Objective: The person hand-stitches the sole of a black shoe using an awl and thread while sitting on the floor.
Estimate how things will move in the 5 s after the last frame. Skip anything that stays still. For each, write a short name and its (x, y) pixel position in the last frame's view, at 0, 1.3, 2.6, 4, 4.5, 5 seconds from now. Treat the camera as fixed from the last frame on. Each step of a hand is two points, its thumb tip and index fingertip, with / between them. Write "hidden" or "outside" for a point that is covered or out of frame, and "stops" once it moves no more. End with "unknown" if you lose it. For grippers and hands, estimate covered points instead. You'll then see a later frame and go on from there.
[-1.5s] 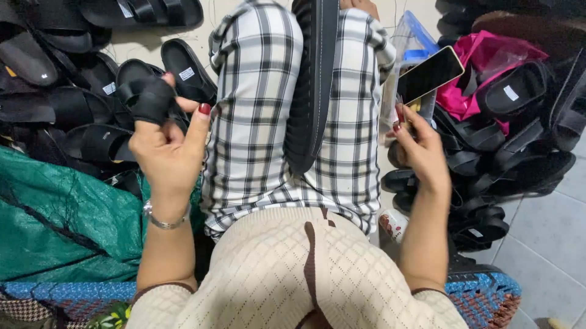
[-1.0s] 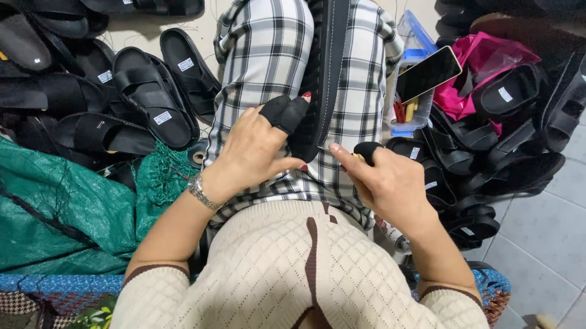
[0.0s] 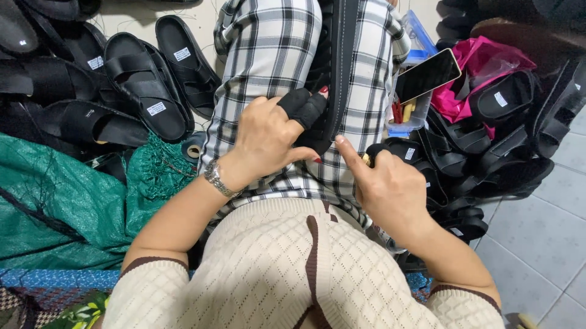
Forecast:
awl with wooden handle: (367, 159) hidden (382, 164) hidden (454, 183) hidden
thin stitching thread: hidden hidden (313, 142) (309, 137) (303, 131) (301, 129)
left hand: (321, 160)/(299, 122) (323, 151)/(290, 118) (291, 205)/(293, 159) (290, 158)/(295, 148) (258, 134)/(243, 146) (163, 139)/(123, 83)
right hand: (362, 166)/(338, 136) (362, 140)/(342, 126) (327, 201)/(330, 188) (401, 189)/(371, 146) (508, 191)/(494, 185) (499, 150)/(551, 135)

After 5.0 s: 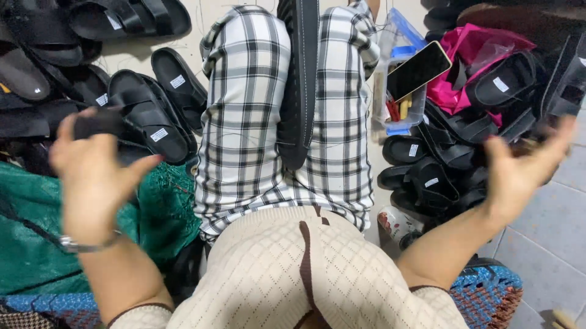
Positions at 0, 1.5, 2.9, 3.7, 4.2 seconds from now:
black sandal with white stitching: (299, 78) (314, 82) (311, 78) stops
awl with wooden handle: hidden (363, 151) (336, 149) (363, 171) hidden
thin stitching thread: (288, 143) (301, 148) (307, 147) (303, 140) (302, 148)
left hand: (162, 165)/(123, 120) (307, 167)/(311, 102) (303, 159)/(305, 145) (311, 169)/(294, 119) (298, 160)/(292, 131)
right hand: (500, 144)/(551, 125) (359, 160)/(333, 138) (336, 150)/(336, 140) (336, 163)/(336, 154) (349, 146)/(338, 139)

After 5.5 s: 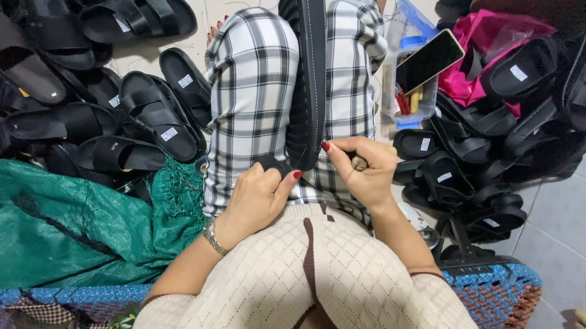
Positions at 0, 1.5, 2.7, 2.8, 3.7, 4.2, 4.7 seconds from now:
black sandal with white stitching: (307, 78) (308, 77) (300, 83) (302, 80) (302, 80) (302, 91) (307, 87)
awl with wooden handle: (359, 163) (355, 150) (330, 147) (327, 142) hidden hidden hidden
thin stitching thread: (302, 155) (292, 148) (302, 155) (298, 160) (308, 163) (298, 162) (288, 162)
left hand: (299, 175)/(274, 191) (298, 172)/(302, 99) (292, 167)/(279, 163) (288, 187)/(288, 177) (303, 167)/(299, 157) (290, 167)/(284, 162) (246, 165)/(237, 156)
right hand: (333, 143)/(327, 144) (348, 161)/(325, 138) (333, 148)/(332, 140) (337, 148)/(339, 143) (328, 149)/(319, 140) (340, 149)/(329, 138) (327, 166)/(319, 156)

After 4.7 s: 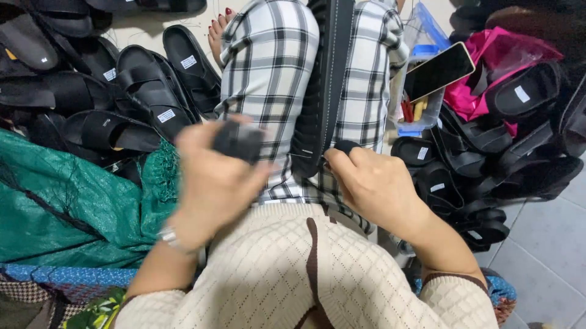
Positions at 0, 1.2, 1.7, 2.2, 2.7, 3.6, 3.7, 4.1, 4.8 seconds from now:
awl with wooden handle: hidden (390, 177) (450, 171) (521, 164) (395, 147) (372, 156) (370, 154) (365, 158) (348, 154)
thin stitching thread: (300, 155) (302, 150) (311, 151) (310, 142) (333, 157) (309, 153) stops
left hand: (257, 155)/(249, 143) (293, 169)/(272, 132) (319, 171)/(312, 123) (249, 142)/(228, 152) (320, 166)/(298, 154) (308, 181)/(318, 103) (307, 177)/(319, 104) (323, 171)/(318, 109) (322, 164)/(317, 104)
right hand: (339, 164)/(333, 153) (355, 188)/(364, 157) (362, 172)/(353, 155) (432, 148)/(441, 118) (374, 149)/(365, 159) (361, 164)/(340, 145) (360, 163)/(339, 144) (367, 171)/(338, 142) (350, 161)/(330, 140)

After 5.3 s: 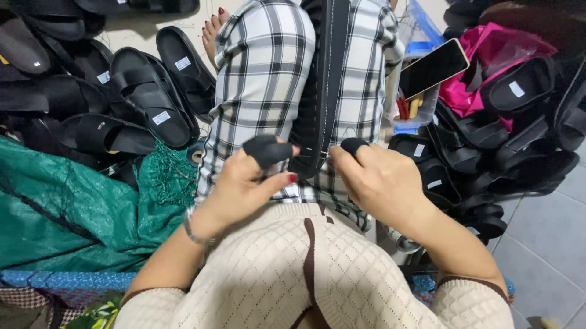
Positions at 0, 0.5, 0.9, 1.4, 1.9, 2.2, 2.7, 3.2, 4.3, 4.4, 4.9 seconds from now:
awl with wooden handle: (331, 154) (333, 157) (345, 165) (361, 175) (469, 155) (540, 142) (385, 170) (359, 136) (356, 146) stops
thin stitching thread: (304, 156) (307, 155) (306, 152) (305, 148) (304, 158) (301, 149) (307, 166) (298, 173) (295, 147) stops
left hand: (288, 175)/(291, 157) (301, 165)/(304, 151) (322, 176)/(295, 173) (318, 179)/(299, 125) (302, 167)/(297, 142) (179, 128)/(164, 130) (286, 216)/(299, 197) (301, 189)/(277, 201) unknown
right hand: (341, 158)/(333, 144) (342, 159)/(337, 148) (368, 186)/(337, 158) (335, 169)/(334, 164) (354, 161)/(346, 156) (520, 128)/(533, 119) (355, 171)/(349, 175) (334, 123)/(334, 134) (351, 155)/(326, 136) (352, 156)/(327, 137) (356, 157)/(325, 135)

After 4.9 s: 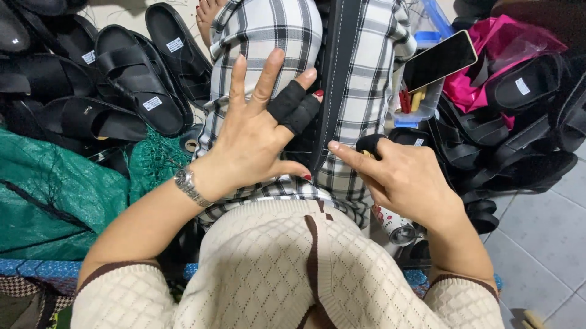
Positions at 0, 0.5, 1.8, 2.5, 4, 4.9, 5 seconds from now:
awl with wooden handle: (367, 154) (358, 159) hidden hidden (410, 117) (366, 153) (362, 156)
thin stitching thread: (299, 153) (300, 156) hidden hidden (302, 167) (299, 154) (299, 156)
left hand: (303, 175)/(316, 100) (318, 172)/(323, 109) (329, 177)/(300, 158) (323, 179)/(318, 131) (268, 192)/(253, 202) (316, 180)/(314, 106) (320, 179)/(314, 109)
right hand: (364, 167)/(334, 144) (363, 175)/(334, 147) (376, 185)/(345, 165) (378, 195)/(365, 186) (380, 112)/(386, 102) (364, 166)/(335, 142) (366, 170)/(336, 143)

